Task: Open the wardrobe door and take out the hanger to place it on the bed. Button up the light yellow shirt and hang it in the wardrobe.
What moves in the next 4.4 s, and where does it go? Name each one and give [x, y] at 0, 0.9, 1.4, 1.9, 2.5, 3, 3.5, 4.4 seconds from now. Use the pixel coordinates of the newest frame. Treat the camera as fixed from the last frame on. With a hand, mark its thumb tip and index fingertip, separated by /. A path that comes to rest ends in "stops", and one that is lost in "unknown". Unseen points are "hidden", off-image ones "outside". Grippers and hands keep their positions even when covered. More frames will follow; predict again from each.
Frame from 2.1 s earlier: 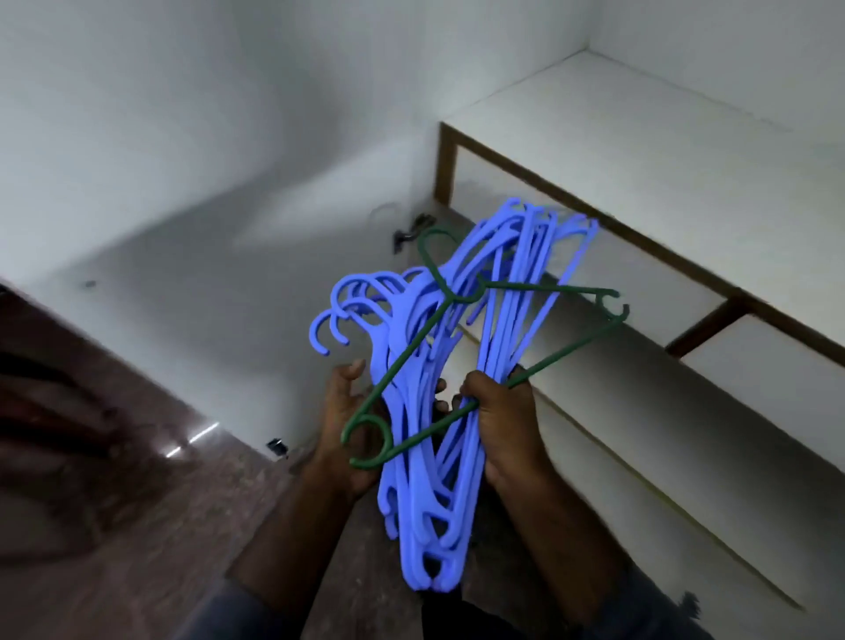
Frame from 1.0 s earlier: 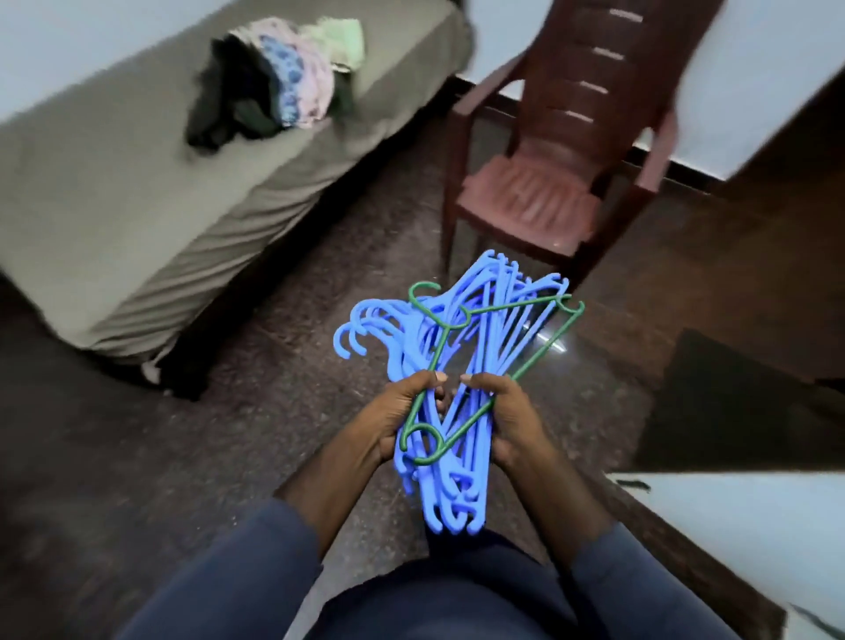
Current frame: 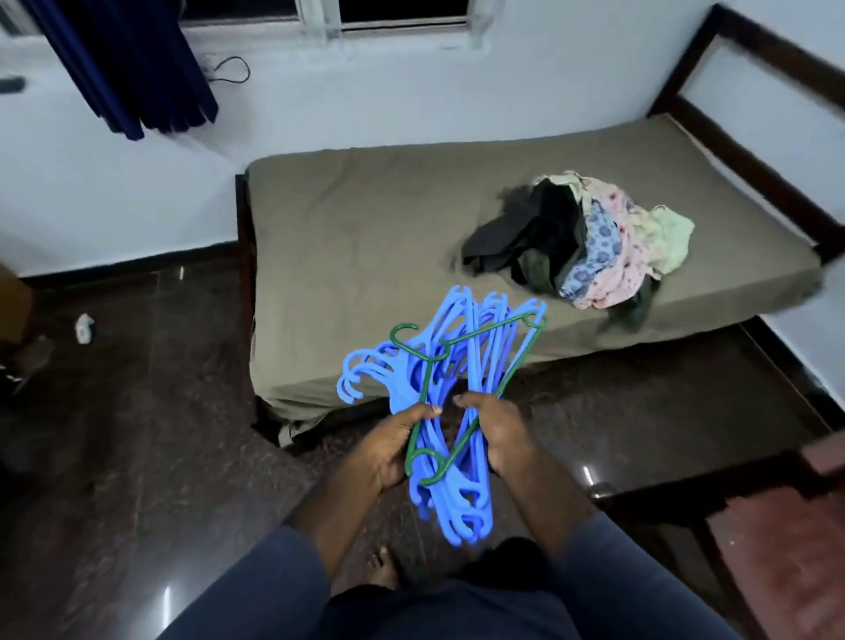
bunch of blue plastic hangers: [446, 389] [407, 295] [359, 221] stops
green plastic hanger: [459, 376] [408, 297] [358, 204] stops
pile of mixed clothes: [568, 244] [568, 244] [568, 244] [568, 244] [568, 244] [568, 244] [570, 236] [593, 207]
left hand: [441, 419]/[451, 412] [419, 260]/[419, 256] [356, 215]/[351, 226] [454, 228]/[441, 238] [556, 217]/[551, 222] [568, 213]/[560, 218] [596, 214]/[587, 219] [589, 204]/[588, 206]
right hand: [453, 406]/[453, 404] [433, 257]/[432, 258] [414, 206]/[421, 217] [471, 213]/[472, 224] [570, 214]/[572, 222] [595, 227]/[595, 235] [642, 233]/[647, 237] [640, 213]/[635, 213]

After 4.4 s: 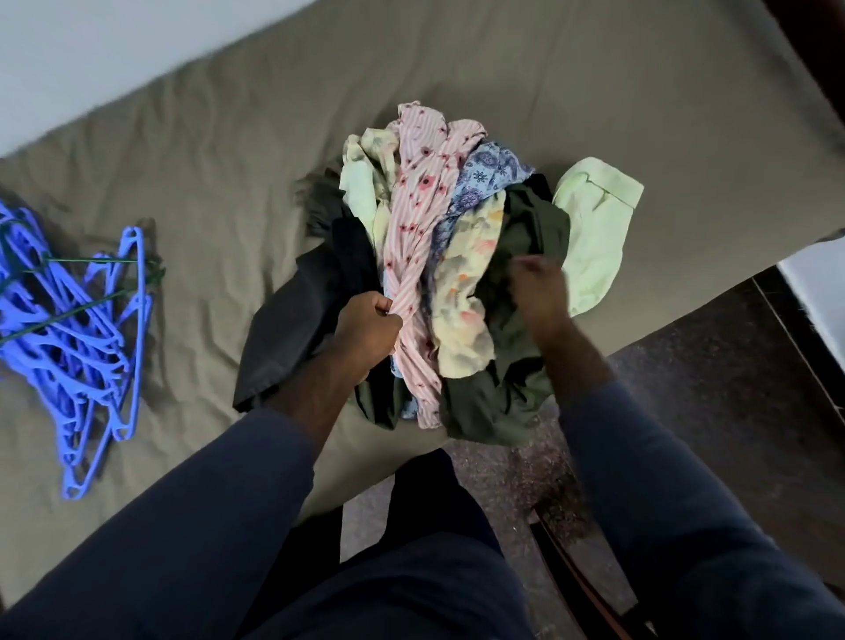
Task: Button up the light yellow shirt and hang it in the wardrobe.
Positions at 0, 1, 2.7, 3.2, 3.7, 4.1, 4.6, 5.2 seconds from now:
light yellow shirt: [594, 231] [573, 270] outside outside [100, 401] [132, 432] stops
pile of mixed clothes: [422, 277] [405, 288] [310, 292] [310, 292] [310, 292] [310, 292] [341, 267] [558, 225]
left hand: [393, 321]/[396, 316] [399, 346]/[405, 349] unknown
right hand: [510, 279]/[504, 274] [528, 277]/[512, 300] unknown

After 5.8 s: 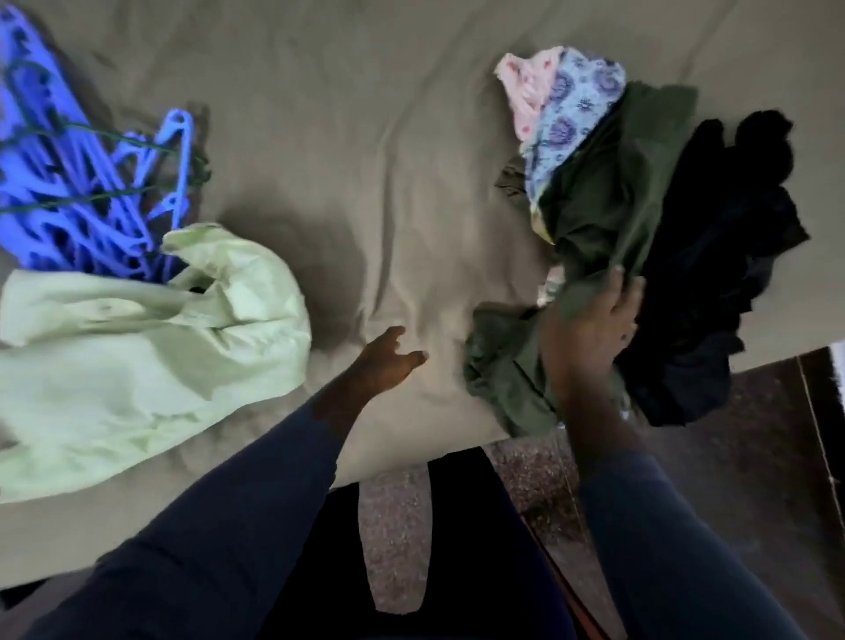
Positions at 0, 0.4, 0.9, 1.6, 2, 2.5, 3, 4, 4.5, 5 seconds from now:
light yellow shirt: [152, 363] [165, 347] [62, 404] [28, 592] outside outside hidden hidden hidden hidden
left hand: [429, 355]/[404, 333] [222, 392]/[222, 378] outside unknown
right hand: [553, 305]/[615, 276] [228, 347]/[288, 322] outside outside unknown

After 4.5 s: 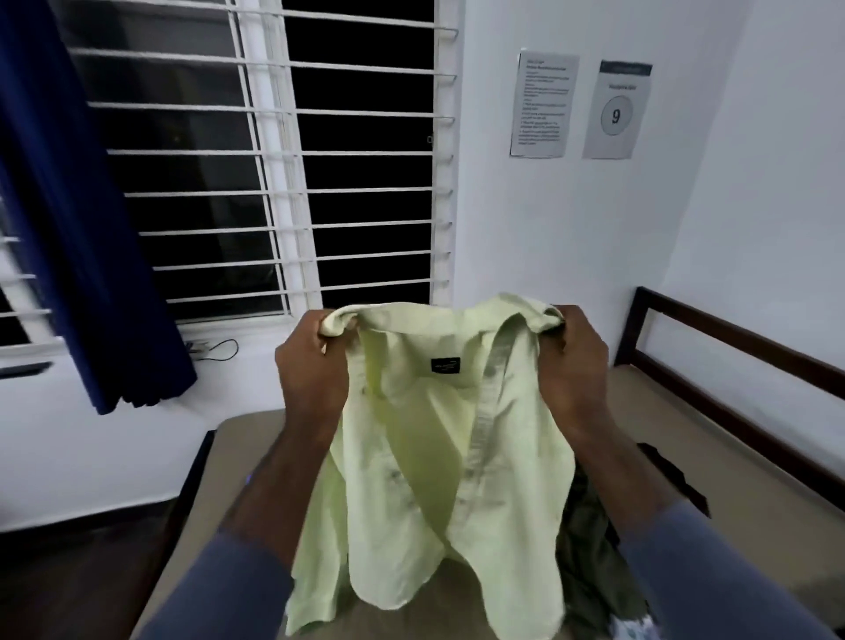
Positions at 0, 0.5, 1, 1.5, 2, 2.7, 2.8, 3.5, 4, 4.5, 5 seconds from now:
green plastic hanger: [312, 456] [312, 456] [312, 456] [312, 456] [312, 456] [312, 456] [312, 456] [312, 456] [312, 456] [323, 452] [323, 434]
light yellow shirt: [442, 455] [434, 490] [411, 517] [422, 545] [434, 534] [418, 534] [418, 534] [412, 532] [403, 544] [399, 551] [405, 556]
left hand: [345, 326]/[347, 320] [330, 322]/[322, 304] [394, 444]/[371, 427] [414, 550]/[399, 512] [403, 580]/[415, 575] [418, 524]/[413, 511] [380, 527]/[360, 511] [343, 532]/[337, 540] [326, 547]/[317, 543] [374, 540]/[366, 528] [371, 550]/[367, 534]
right hand: [550, 327]/[543, 313] [501, 323]/[518, 313] [442, 438]/[459, 418] [457, 509]/[471, 483] [508, 480]/[512, 493] [439, 516]/[446, 514] [427, 512]/[431, 507] [377, 542]/[388, 523] [335, 552]/[333, 549] [344, 491]/[340, 480] [332, 448]/[325, 450]

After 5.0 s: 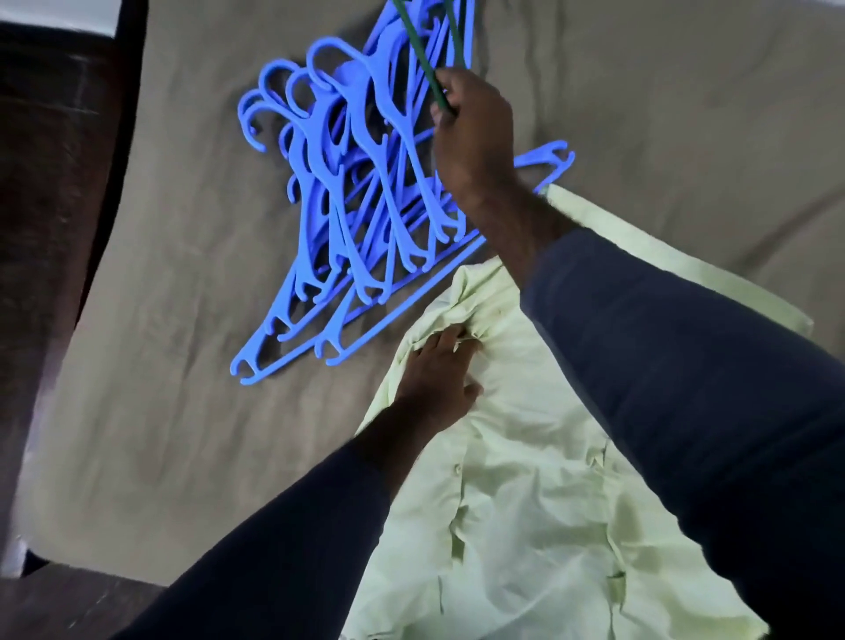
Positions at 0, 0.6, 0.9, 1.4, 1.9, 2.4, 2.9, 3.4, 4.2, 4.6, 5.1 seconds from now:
green plastic hanger: [436, 46] [605, 386] [612, 408] [698, 400] [664, 429] [652, 358] [592, 374] [571, 316] [550, 353] stops
light yellow shirt: [541, 442] [576, 468] [577, 466] [600, 480] [585, 476] [601, 484] [624, 496] [606, 491] [558, 473] [544, 493] [525, 509]
left hand: [478, 384]/[477, 340] [481, 366]/[460, 338] [471, 329]/[462, 323] [485, 311]/[474, 317] [440, 286]/[434, 295] [457, 302]/[452, 310] [526, 385]/[513, 391] [497, 396]/[492, 418] [383, 557]/[365, 529] [386, 513]/[359, 496] [350, 578]/[359, 554]
right hand: [455, 119]/[432, 115] [714, 422]/[711, 404] [689, 410]/[686, 404] [735, 428]/[751, 438] [736, 452]/[737, 448] [689, 394]/[699, 397] [595, 402]/[601, 403] [583, 359]/[568, 377] [632, 558]/[602, 506] [678, 592]/[702, 572] [620, 627]/[605, 639]

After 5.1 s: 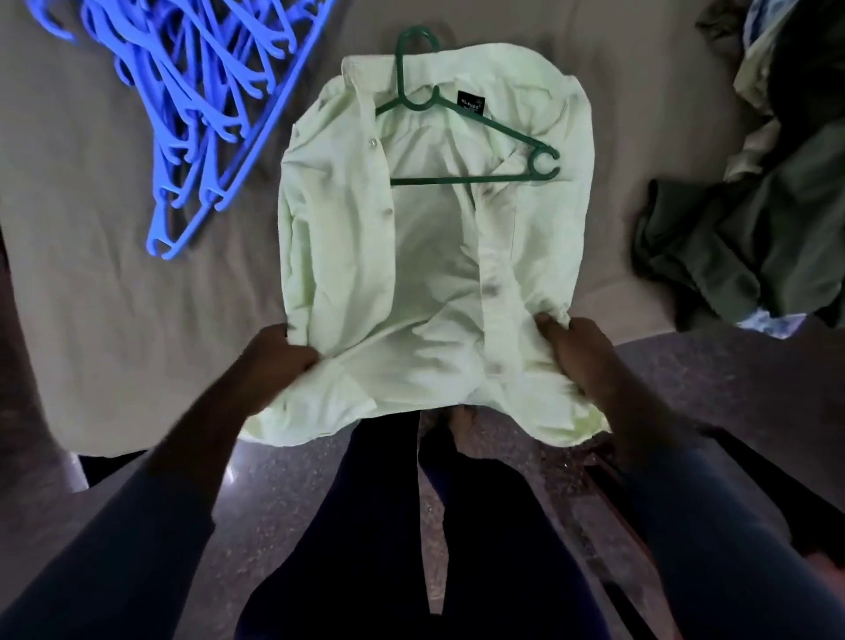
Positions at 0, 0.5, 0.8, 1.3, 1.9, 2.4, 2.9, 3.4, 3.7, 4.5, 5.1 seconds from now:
green plastic hanger: [433, 143] [433, 143] [429, 157] [429, 163] [449, 114] stops
light yellow shirt: [433, 257] [434, 268] [432, 263] [451, 250] [443, 241] [435, 252] [435, 254] [437, 248] [440, 243] stops
left hand: [314, 358]/[317, 345] [377, 303]/[355, 263] [433, 200]/[440, 174] [442, 199]/[449, 198] [406, 163]/[403, 147] [389, 233]/[399, 190] [417, 218]/[412, 207] [407, 217]/[411, 217] [424, 214]/[425, 212] [432, 205]/[438, 202] [431, 209]/[441, 202]
right hand: [540, 316]/[540, 338] [540, 282]/[559, 279] [458, 218]/[505, 209] [633, 240]/[621, 242] [480, 249]/[490, 238] [454, 246]/[474, 220] [431, 229]/[464, 221] [462, 217]/[459, 218] [457, 220]/[455, 223] [449, 212]/[443, 219] [449, 210]/[445, 214]

